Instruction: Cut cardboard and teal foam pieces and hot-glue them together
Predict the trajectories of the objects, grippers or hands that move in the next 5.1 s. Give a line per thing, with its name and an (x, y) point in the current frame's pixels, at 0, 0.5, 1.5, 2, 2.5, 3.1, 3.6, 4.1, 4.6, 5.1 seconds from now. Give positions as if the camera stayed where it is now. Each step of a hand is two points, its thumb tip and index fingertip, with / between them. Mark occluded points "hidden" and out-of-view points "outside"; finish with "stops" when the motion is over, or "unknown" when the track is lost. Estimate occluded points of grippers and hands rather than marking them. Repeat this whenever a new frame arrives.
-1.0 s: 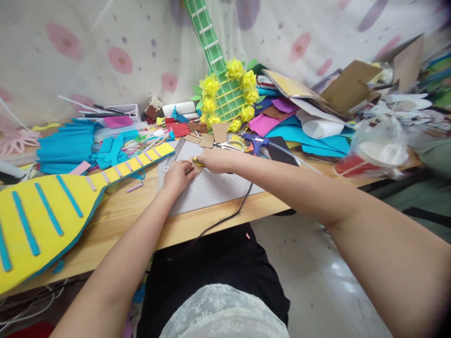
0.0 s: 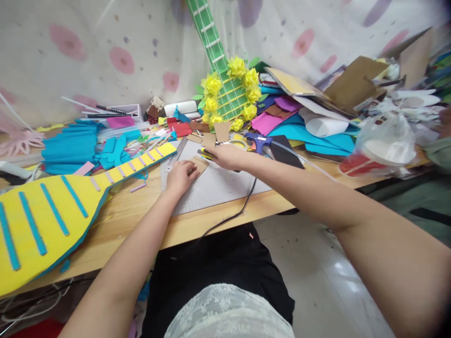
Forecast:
yellow and black utility knife: (208, 155) (200, 163) (216, 168) (217, 147) (230, 158) stops
small brown cardboard piece: (199, 167) (200, 170) (199, 167) (200, 165) (197, 164) (196, 161) (193, 159) (185, 172) (189, 166) (189, 166)
left hand: (199, 171)/(197, 170) (200, 172)/(198, 171) (199, 172)/(197, 170) (199, 171)/(197, 169) (200, 173)/(187, 158) (200, 171)/(191, 160) (198, 169)/(189, 159) (192, 173)/(183, 164) (195, 169)/(187, 165) (196, 171)/(191, 168)
right hand: (210, 158)/(207, 153) (202, 165)/(198, 161) (225, 169)/(213, 167) (223, 153)/(215, 144) (203, 158)/(201, 151) (198, 155)/(198, 156) (196, 153)/(195, 153) (201, 143)/(199, 144) (201, 144)/(202, 135) (188, 160)/(186, 162)

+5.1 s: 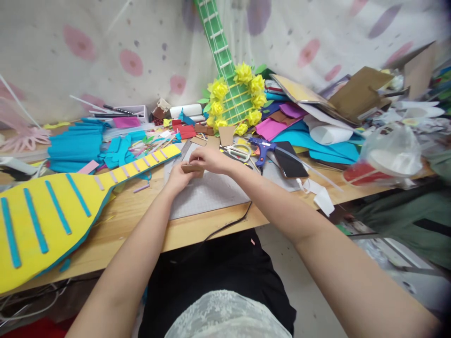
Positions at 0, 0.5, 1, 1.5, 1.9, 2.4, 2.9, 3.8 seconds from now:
small brown cardboard piece: (192, 168) (186, 165) (185, 163) (179, 163) (180, 162) (185, 167) (189, 165) (189, 165)
tapered brown cardboard piece: (226, 135) (226, 135) (214, 132) (204, 129) (200, 133) (193, 162) hidden hidden
left hand: (200, 173)/(195, 170) (198, 172)/(193, 168) (193, 163)/(186, 158) (184, 158)/(177, 155) (185, 158)/(177, 156) (187, 160)/(184, 159) (190, 163)/(185, 156) (186, 164)/(183, 151)
right hand: (192, 162)/(190, 164) (189, 160)/(187, 161) (218, 137)/(220, 139) (211, 143)/(207, 135) (204, 130)/(206, 128) (190, 161)/(193, 159) (198, 164)/(195, 157) (193, 165)/(192, 161)

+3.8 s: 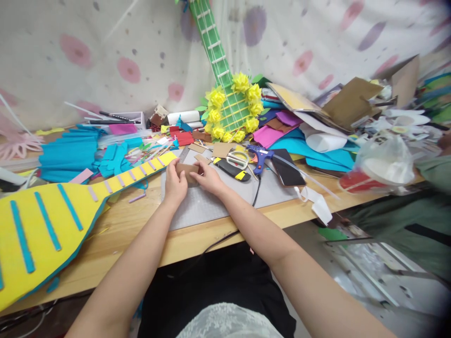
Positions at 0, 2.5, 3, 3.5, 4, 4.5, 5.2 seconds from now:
small brown cardboard piece: (187, 174) (201, 167) stops
yellow and teal craft guitar: (55, 222) (55, 222) (55, 222) (48, 212) (66, 218) stops
large pleated teal sheet: (69, 156) (69, 156) (69, 156) (69, 156) (69, 156) (65, 139) (69, 155)
left hand: (184, 173)/(181, 159) (128, 166)/(125, 162) (139, 166)/(135, 169) (162, 194)/(163, 175) (128, 154)/(119, 154) (75, 145)/(65, 146) (186, 139)/(181, 135)
right hand: (191, 173)/(190, 169) (209, 164)/(207, 162) stops

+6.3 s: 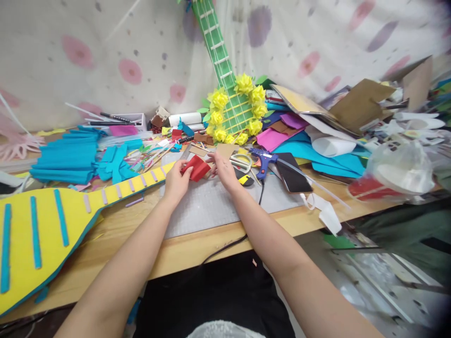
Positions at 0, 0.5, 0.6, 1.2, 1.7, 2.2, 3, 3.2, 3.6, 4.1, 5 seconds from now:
small brown cardboard piece: (209, 170) (207, 168) (207, 168) (205, 166) (197, 167) (190, 163) hidden hidden hidden hidden hidden
red paper piece: (197, 168) (201, 168) (200, 168) (214, 157) (211, 162) (203, 171) (201, 170) (202, 169) (201, 167) (200, 168) (200, 171)
left hand: (191, 168)/(190, 164) (189, 166)/(189, 164) (187, 165)/(188, 163) (204, 170)/(198, 158) (199, 164)/(196, 157) (193, 165)/(191, 157) (190, 157)/(193, 161) (199, 167)/(192, 161) (195, 166)/(189, 159) (192, 167)/(188, 161) (195, 160)/(193, 164)
right hand: (211, 153)/(204, 156) (207, 164)/(208, 161) (208, 163)/(208, 161) (220, 149)/(221, 157) (216, 150)/(217, 160) (212, 167)/(210, 169) (205, 166)/(207, 168) (206, 166)/(209, 163) stops

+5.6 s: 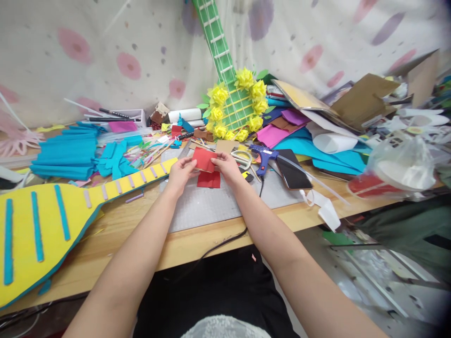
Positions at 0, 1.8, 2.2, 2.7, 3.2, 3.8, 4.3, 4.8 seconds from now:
red paper piece: (204, 160) (213, 162) (213, 164) (220, 156) (217, 154) (201, 169) stops
red paper piece: (209, 180) (209, 180) (209, 180) (212, 179) (201, 167) hidden hidden hidden
right hand: (210, 159)/(213, 156) (217, 156)/(219, 153) (221, 167)/(221, 154) (223, 161)/(223, 152) (223, 156)/(222, 146) (207, 169)/(203, 163) (208, 169)/(203, 163) (204, 168)/(203, 161)

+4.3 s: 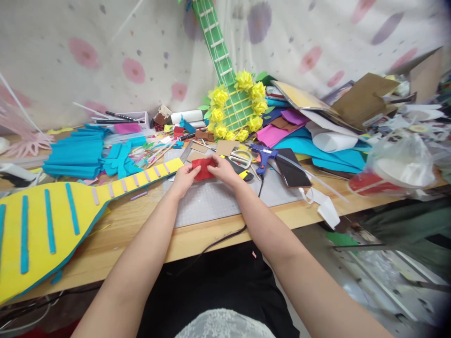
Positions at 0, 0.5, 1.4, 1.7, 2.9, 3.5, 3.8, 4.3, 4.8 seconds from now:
red paper piece: (202, 169) (204, 169) (176, 134) (178, 135) hidden (177, 135) stops
teal foam strip: hidden hidden (187, 125) (187, 125) (183, 143) (202, 164) (210, 157) (208, 166) (207, 166)
left hand: (205, 166)/(204, 165) (201, 167)/(203, 164) (175, 138)/(174, 135) (174, 134)/(171, 133) (177, 134)/(183, 135) (188, 157)/(186, 157) (187, 149)/(186, 147) (193, 155)/(192, 153) (199, 156)/(193, 153)
right hand: (209, 168)/(204, 162) (205, 167)/(204, 160) (210, 157)/(212, 156) (210, 159)/(212, 156) (210, 150)/(205, 147) (211, 163)/(215, 162) (220, 155)/(223, 157) (215, 166)/(218, 160) (215, 167)/(217, 159)

